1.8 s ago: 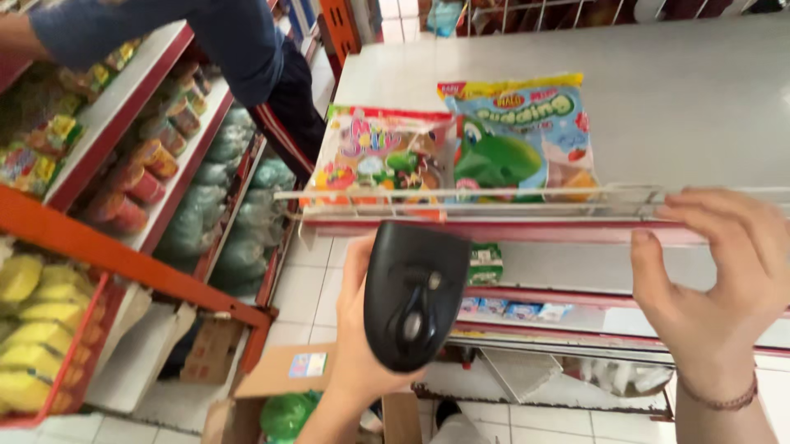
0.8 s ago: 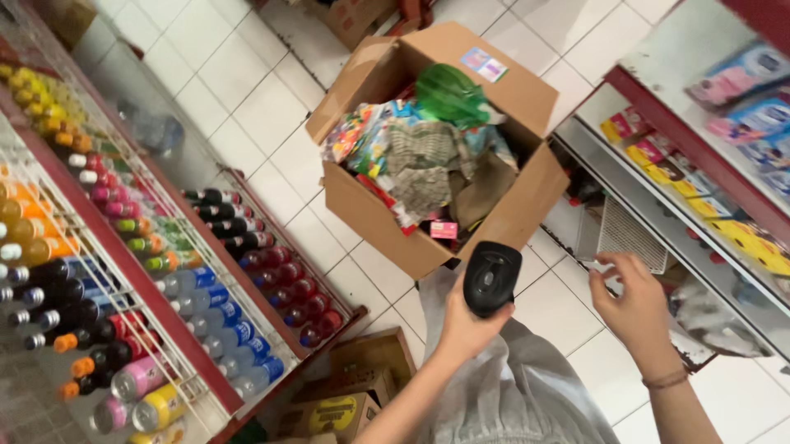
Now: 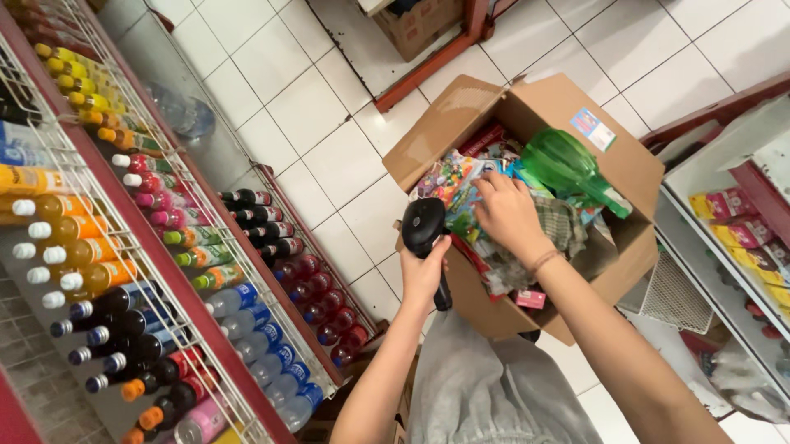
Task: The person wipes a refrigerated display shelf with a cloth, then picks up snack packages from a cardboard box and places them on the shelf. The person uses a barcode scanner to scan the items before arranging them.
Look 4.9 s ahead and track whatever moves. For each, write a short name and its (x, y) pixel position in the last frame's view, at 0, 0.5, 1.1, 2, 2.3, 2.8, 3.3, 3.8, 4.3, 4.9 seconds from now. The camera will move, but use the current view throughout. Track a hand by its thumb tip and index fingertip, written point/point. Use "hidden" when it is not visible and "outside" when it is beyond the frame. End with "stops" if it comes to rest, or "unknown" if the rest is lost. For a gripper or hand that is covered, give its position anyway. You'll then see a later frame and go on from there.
black barcode scanner: (425, 229) (414, 201) (439, 206) outside outside outside outside outside outside outside
red-topped mini jelly bag: (444, 180) (453, 176) (471, 167) (665, 335) outside outside outside outside outside outside
left hand: (447, 239)/(441, 239) (430, 211)/(430, 196) (459, 232)/(454, 205) outside/(663, 416) outside outside outside outside outside outside
right hand: (477, 205)/(473, 184) (460, 184)/(473, 165) (502, 179)/(514, 178) (643, 354)/(642, 322) outside/(787, 443) outside outside outside outside outside

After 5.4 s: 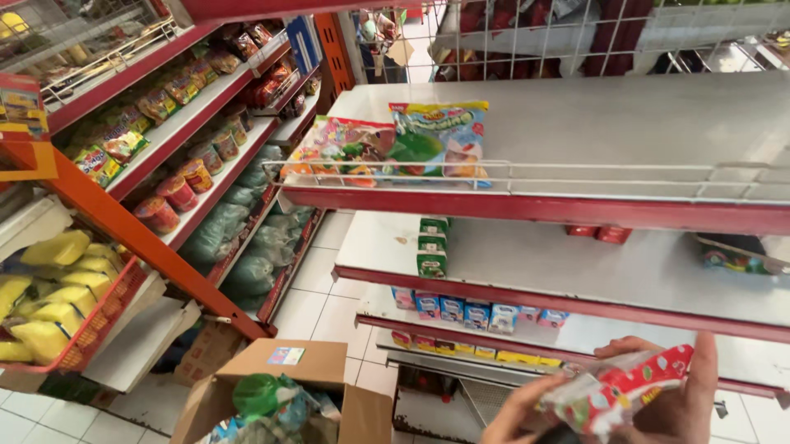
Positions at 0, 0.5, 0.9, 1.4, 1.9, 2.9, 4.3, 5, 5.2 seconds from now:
black barcode scanner: (558, 437) (434, 341) (402, 254) (447, 194) (460, 206) (452, 196) (442, 256) (381, 415) (348, 440)
red-topped mini jelly bag: (617, 390) (494, 292) (464, 191) (538, 96) (548, 131) (512, 149) (509, 150) hidden hidden
left hand: (549, 427)/(551, 384) (441, 316)/(438, 279) (413, 225)/(420, 201) (432, 219)/(429, 165) (444, 227)/(446, 179) (432, 223)/(434, 172) (441, 274)/(427, 226) (396, 439)/(380, 404) outside/(345, 426)
right hand: (607, 417)/(703, 341) (521, 323)/(547, 257) (491, 223)/(515, 172) (580, 113)/(613, 76) (601, 129)/(605, 104) (547, 162)/(549, 154) (538, 185)/(546, 167) (424, 337)/(420, 319) (381, 366)/(375, 351)

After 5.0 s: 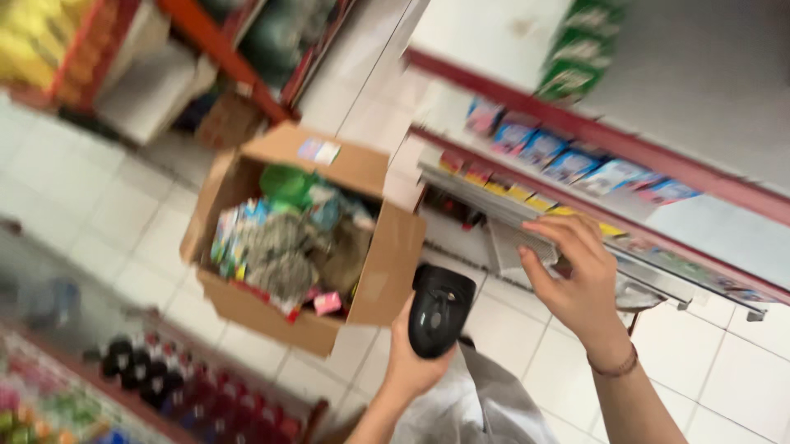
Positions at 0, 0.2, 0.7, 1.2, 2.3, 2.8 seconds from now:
black barcode scanner: (439, 310) (397, 318) (301, 305) (252, 340) (222, 265) (246, 279)
blue mini pudding bag: (232, 234) (232, 234) (232, 234) (232, 234) (249, 225) (346, 256)
left hand: (455, 338)/(440, 298) (412, 339)/(394, 304) (325, 317)/(321, 316) (272, 336)/(270, 338) (237, 283)/(227, 260) (259, 317)/(262, 271)
right hand: (524, 250)/(529, 228) (451, 261)/(448, 245) (281, 270)/(266, 262) (244, 254)/(244, 235) (257, 233)/(251, 199) (373, 237)/(367, 229)

